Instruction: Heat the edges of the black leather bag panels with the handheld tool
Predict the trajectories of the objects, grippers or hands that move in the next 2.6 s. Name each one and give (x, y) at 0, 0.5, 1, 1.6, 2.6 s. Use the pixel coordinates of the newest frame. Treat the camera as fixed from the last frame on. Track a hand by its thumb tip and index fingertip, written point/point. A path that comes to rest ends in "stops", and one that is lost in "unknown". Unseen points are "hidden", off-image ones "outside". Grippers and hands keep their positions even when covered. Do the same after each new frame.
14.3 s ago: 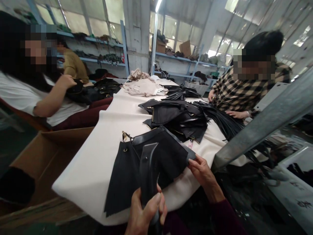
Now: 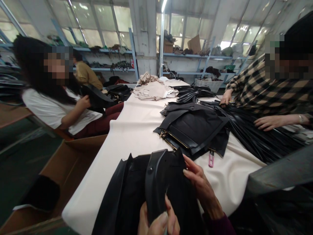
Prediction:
black handheld heat tool: hidden hidden (98, 218) (113, 203) (120, 194)
black leather bag panel: (142, 196) (180, 160) (165, 167) (161, 173) (167, 172)
right hand: (184, 170)/(181, 154) (183, 119)/(172, 102) (151, 158)/(146, 150) (145, 156)/(141, 156) (151, 158)/(152, 157)

